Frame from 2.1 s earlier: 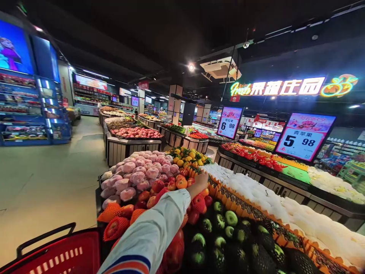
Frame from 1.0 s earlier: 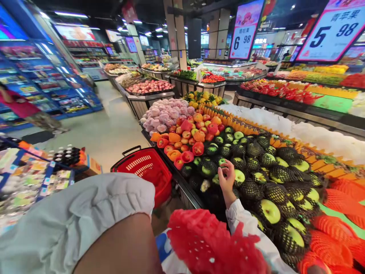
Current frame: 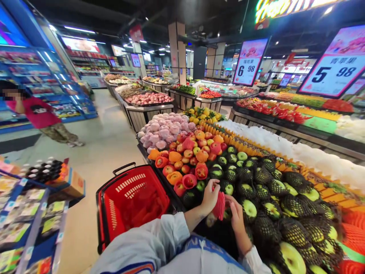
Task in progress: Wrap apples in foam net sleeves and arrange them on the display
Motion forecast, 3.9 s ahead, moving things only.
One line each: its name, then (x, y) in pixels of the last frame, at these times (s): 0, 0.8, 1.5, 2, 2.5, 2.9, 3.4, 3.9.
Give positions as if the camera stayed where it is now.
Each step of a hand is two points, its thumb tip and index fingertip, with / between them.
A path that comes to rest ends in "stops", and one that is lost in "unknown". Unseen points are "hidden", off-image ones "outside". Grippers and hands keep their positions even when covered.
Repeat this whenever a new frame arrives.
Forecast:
red foam net sleeve: (219, 205) (231, 196) (232, 197) (232, 196) (230, 201) (231, 195) (231, 197) (229, 194)
red apple in a red foam net: (188, 143) (189, 142) (203, 143) (215, 157) stops
red-orange apple: hidden hidden hidden hidden hidden (189, 153) (188, 148) (213, 174)
right hand: (227, 202)/(222, 198) (232, 198)/(232, 199) (233, 198)/(234, 199) (234, 199)/(234, 200) (234, 200)/(233, 202) (234, 200)/(236, 201) (235, 202)/(233, 199) (233, 202)/(233, 195)

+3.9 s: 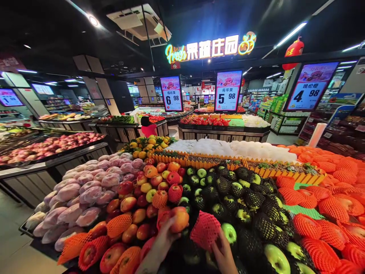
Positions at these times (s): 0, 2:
red foam net sleeve: (205, 230) (198, 235)
red-orange apple: (179, 219) (201, 239)
left hand: (175, 215)/(177, 211) (194, 225)/(207, 229)
right hand: (212, 239)/(210, 228) (208, 254)/(210, 232)

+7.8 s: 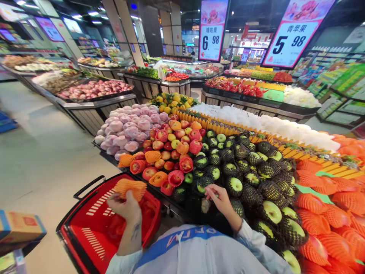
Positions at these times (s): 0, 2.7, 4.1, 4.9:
orange foam net sleeve: (130, 189) (211, 172) (208, 184) (212, 182)
left hand: (130, 190)/(118, 194) (204, 178)/(205, 173) (207, 176)/(200, 169) (207, 177)/(203, 169)
right hand: (206, 188)/(204, 192) (214, 181)/(214, 180) (215, 186)/(212, 189) (211, 188)/(213, 191)

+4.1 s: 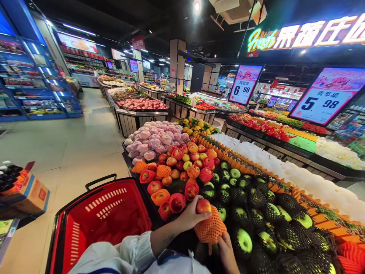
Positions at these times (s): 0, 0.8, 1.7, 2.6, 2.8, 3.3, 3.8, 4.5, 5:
orange foam net sleeve: (210, 226) (215, 225) (218, 226) (219, 226) (217, 226) (217, 228) (212, 218) (217, 225) (205, 202)
red and yellow apple: (204, 208) (207, 209) (212, 217) (217, 225) (216, 227) (216, 229) (213, 221) (216, 227) (204, 203)
left hand: (211, 215)/(205, 203) (212, 216)/(209, 204) (217, 223)/(213, 213) (216, 216)/(210, 216) (213, 211)/(208, 212) (220, 232)/(220, 220) (210, 205)/(215, 212) (220, 225)/(219, 215) (202, 193)/(204, 194)
right hand: (217, 232)/(213, 234) (213, 233)/(214, 238) (208, 233)/(213, 222) (209, 230)/(214, 219) (210, 232)/(215, 223) (207, 234)/(212, 221) (212, 231)/(218, 221) (205, 237)/(217, 218) (217, 233)/(223, 221)

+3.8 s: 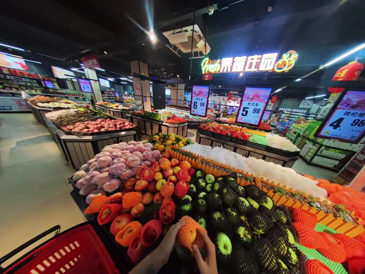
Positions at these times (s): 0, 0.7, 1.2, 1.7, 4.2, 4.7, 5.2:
orange foam net sleeve: (189, 233) (194, 239) (180, 218) (136, 200) (145, 214) stops
red and yellow apple: (190, 236) (194, 241) (179, 220) (136, 200) (145, 214) stops
left hand: (184, 219)/(192, 225) (195, 237)/(196, 227) (176, 210)/(179, 210) (143, 205)/(138, 195) unknown
right hand: (193, 248)/(197, 234) (187, 259)/(197, 231) (195, 248)/(200, 232) (195, 246)/(196, 235) (189, 243)/(188, 237) (188, 243)/(187, 238) (189, 239)/(188, 237)

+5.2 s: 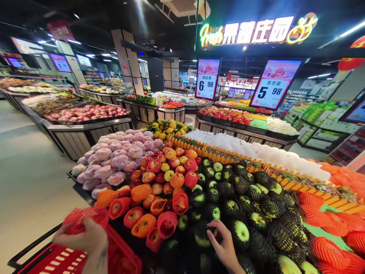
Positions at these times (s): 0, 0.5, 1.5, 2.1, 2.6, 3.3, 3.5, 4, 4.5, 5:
red foam net sleeve: hidden (206, 222) (217, 228) (215, 226) (214, 227) (217, 226) (219, 224) (218, 226) (217, 228) (213, 235)
apple in an orange foam net: (177, 180) (177, 180) (177, 180) (177, 180) (170, 184) (164, 197) stops
small yellow-green apple: (169, 176) (169, 176) (169, 176) (169, 176) (169, 176) (169, 176) (171, 175) (169, 174) (176, 189) (207, 223)
right hand: (208, 230)/(207, 228) (212, 235)/(211, 226) (224, 227)/(219, 212) (219, 229)/(217, 214) (218, 231)/(217, 215) (221, 231)/(219, 215) (224, 233)/(222, 214) unknown

